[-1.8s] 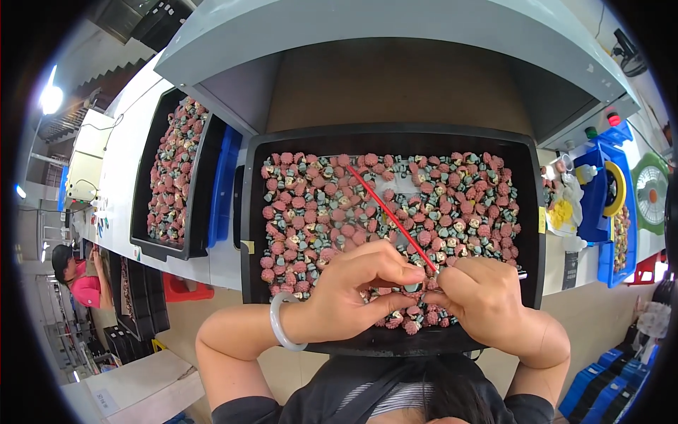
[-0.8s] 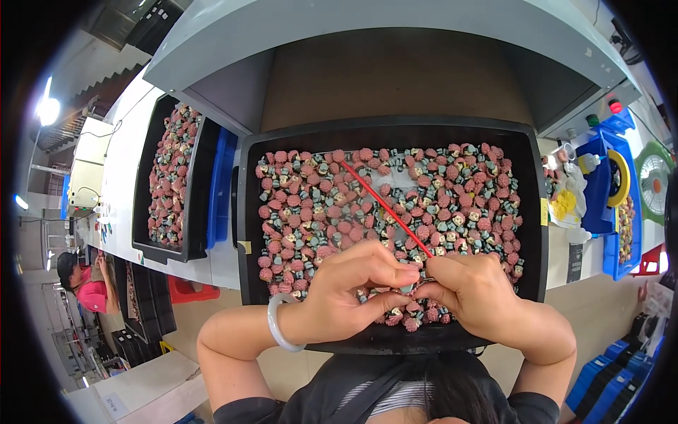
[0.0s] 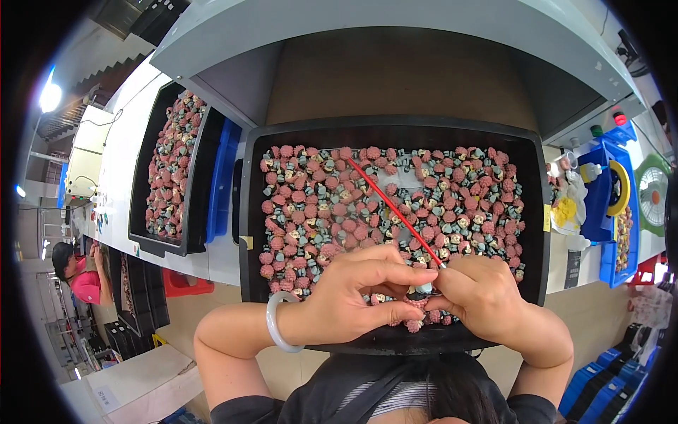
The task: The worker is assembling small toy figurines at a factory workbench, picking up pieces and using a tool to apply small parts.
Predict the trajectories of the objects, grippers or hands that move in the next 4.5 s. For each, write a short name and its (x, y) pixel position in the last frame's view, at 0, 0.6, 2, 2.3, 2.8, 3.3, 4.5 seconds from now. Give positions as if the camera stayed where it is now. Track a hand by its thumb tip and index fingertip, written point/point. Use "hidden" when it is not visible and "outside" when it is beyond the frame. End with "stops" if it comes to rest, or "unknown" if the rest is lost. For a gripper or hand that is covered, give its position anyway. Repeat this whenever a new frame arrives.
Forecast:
red-handled paintbrush: (400, 215) (400, 215) (543, 248) (448, 185) stops
pink and teal figurine: (420, 295) (421, 299) (416, 270) (400, 251) (391, 251) (398, 247) (412, 284)
slim dark craft knife: hidden hidden (502, 277) (582, 250) (618, 233) (607, 264) (462, 261)
left hand: (418, 324)/(433, 275) (416, 323)/(433, 279) (407, 287)/(414, 262) (391, 266)/(394, 235) (388, 263)/(385, 229) (393, 258)/(393, 225) (413, 297)/(419, 271)
right hand: (423, 307)/(454, 291) (422, 314)/(451, 294) (485, 253)/(486, 248) (523, 223)/(526, 203) (610, 231)/(612, 230) (609, 238)/(612, 235) (425, 280)/(437, 254)

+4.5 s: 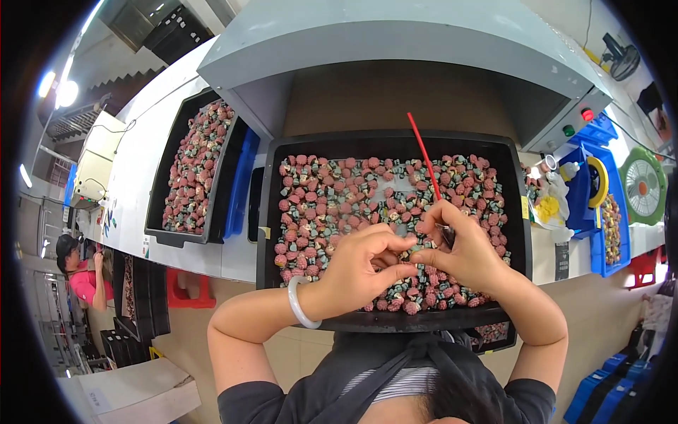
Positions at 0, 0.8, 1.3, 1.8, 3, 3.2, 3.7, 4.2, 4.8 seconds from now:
pink and teal figurine: (408, 258) (415, 268) (413, 259) (413, 261) (637, 222) hidden hidden hidden hidden
pink and teal figurine: hidden hidden hidden hidden hidden hidden hidden (426, 261) (416, 275)
slim dark craft knife: (448, 237) (457, 258) (456, 256) (450, 271) (639, 247) (623, 235) (531, 188) (462, 261) (466, 260)
small piece of yellow tape: hidden (417, 267) (416, 257) (416, 262) (638, 219) hidden hidden hidden hidden
left hand: (409, 269)/(412, 245) (408, 277)/(407, 241) (409, 268)/(403, 251) (405, 262)/(392, 252) (351, 202)/(357, 189) (344, 173)/(346, 158) (392, 199)/(393, 188) (409, 258)/(415, 242) (412, 294)/(416, 260)
right hand: (419, 256)/(427, 232) (421, 278)/(416, 259) (422, 266)/(419, 250) (420, 266)/(413, 250) (636, 223)/(639, 225) (646, 224)/(652, 227) (503, 183)/(493, 153) (427, 273)/(436, 244) (429, 284)/(441, 247)

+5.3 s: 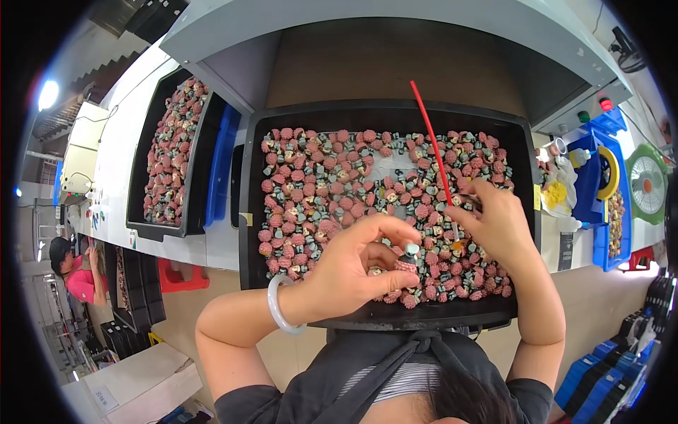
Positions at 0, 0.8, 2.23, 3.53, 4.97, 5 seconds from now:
red-handled paintbrush: (440, 160) (545, 269) (435, 160) stops
pink and teal figurine: (408, 261) (409, 263) (411, 282) (410, 290) stops
slim dark craft knife: (474, 202) (489, 269) (430, 275) (427, 282) (432, 286) (432, 285)
left hand: (409, 283)/(414, 244) (410, 282)/(408, 247) (405, 307)/(413, 267) (406, 309)/(412, 276) stops
right hand: (452, 212)/(473, 206) (465, 232)/(473, 232) (421, 286)/(442, 276) (419, 294)/(436, 281) (418, 306)/(438, 292) (418, 305)/(439, 289)

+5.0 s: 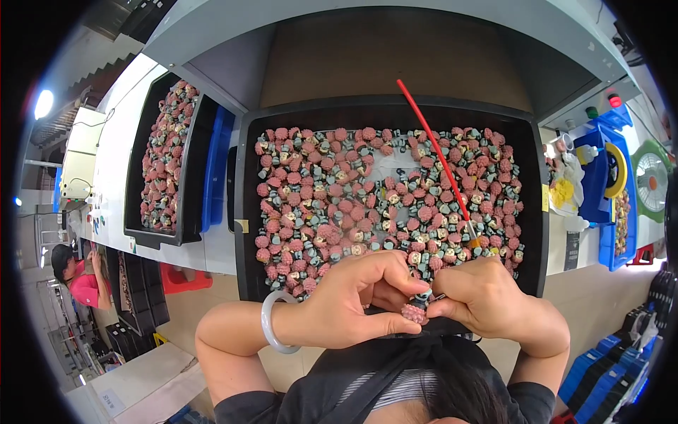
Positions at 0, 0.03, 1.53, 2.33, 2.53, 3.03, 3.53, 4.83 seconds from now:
red-handled paintbrush: (444, 163) (444, 163) (549, 226) (504, 135) (440, 161) (413, 184) stops
pink and teal figurine: (416, 307) (417, 307) (413, 272) (403, 263) (411, 267) (416, 269) (415, 272) (418, 284)
slim dark craft knife: (438, 297) (438, 296) hidden (491, 214) (479, 229) (439, 274) (448, 266) (435, 286)
left hand: (412, 328)/(420, 294) (412, 327)/(420, 292) (408, 297)/(411, 261) (409, 283)/(425, 248) (406, 278)/(422, 249) (406, 272)/(418, 245) (412, 297)/(431, 253) (411, 308)/(426, 269)
right hand: (423, 319)/(444, 302) (423, 318)/(446, 300) (495, 230)/(498, 225) (481, 214)/(489, 207) (480, 224)/(486, 218) (434, 282)/(437, 273) (438, 274)/(445, 263) (422, 302)/(452, 286)

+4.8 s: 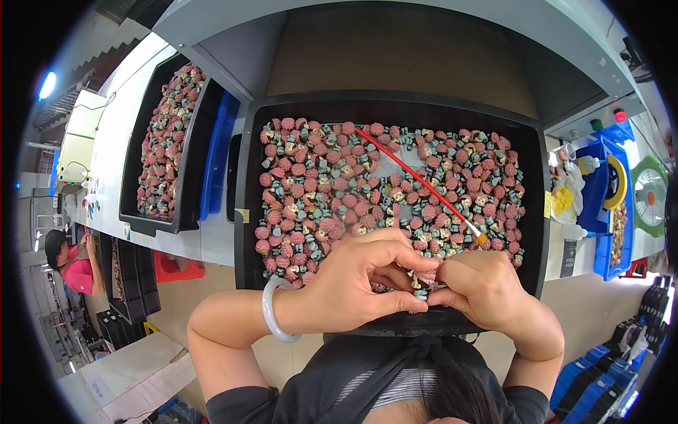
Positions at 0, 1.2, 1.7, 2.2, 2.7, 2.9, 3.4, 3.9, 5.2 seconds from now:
red-handled paintbrush: (425, 183) (552, 307) (583, 250) (546, 233) (510, 145) (444, 174) (417, 190) stops
pink and teal figurine: (424, 283) (411, 266) (413, 267) (378, 237) hidden hidden hidden hidden hidden
pink and teal figurine: hidden hidden hidden hidden hidden hidden (435, 269) (426, 273) (426, 287)
slim dark craft knife: (439, 285) (502, 302) (564, 257) (521, 243) (494, 219) (469, 221) (488, 275) (472, 270) hidden
left hand: (415, 307)/(432, 268) (415, 289)/(405, 255) (409, 289)/(406, 256) (375, 252)/(366, 213) (244, 143)/(249, 131) (319, 160)/(324, 154) (420, 282)/(414, 263) (416, 292)/(426, 261) (419, 308)/(426, 266)
right hand: (426, 302)/(455, 286) (486, 260)/(491, 262) (542, 240)/(545, 236) (499, 231)/(504, 229) (488, 221)/(490, 212) (472, 227)/(477, 212) (439, 276)/(452, 256) (436, 279)/(439, 255) (434, 296)/(451, 271)

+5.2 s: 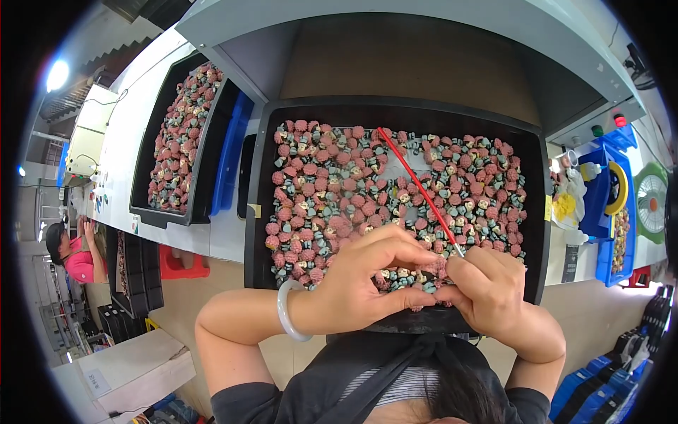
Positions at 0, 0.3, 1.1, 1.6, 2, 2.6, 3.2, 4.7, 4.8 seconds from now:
red-handled paintbrush: (423, 192) (423, 192) (423, 192) (423, 192) (423, 192) (423, 192) (542, 310) (450, 174) (450, 174)
pink and teal figurine: (429, 280) (426, 281) (425, 263) (427, 275) (426, 279) (413, 231) (424, 261) (423, 264) (423, 272)
slim dark craft knife: hidden hidden (456, 264) (488, 267) (513, 268) (448, 226) (494, 303) hidden hidden
left hand: (423, 300)/(430, 260) (425, 308)/(425, 264) (420, 263)/(433, 249) (422, 295)/(437, 265) (419, 296)/(435, 266) (409, 244)/(410, 215) (420, 281)/(423, 252) (420, 283)/(426, 253) (418, 289)/(426, 259)
right hand: (437, 290)/(453, 266) (428, 296)/(451, 271) (444, 271)/(454, 257) (437, 290)/(462, 277) (436, 291)/(459, 279) (448, 239)/(461, 227) (465, 275)/(476, 281) (456, 245)/(471, 247) (449, 253)/(468, 252)

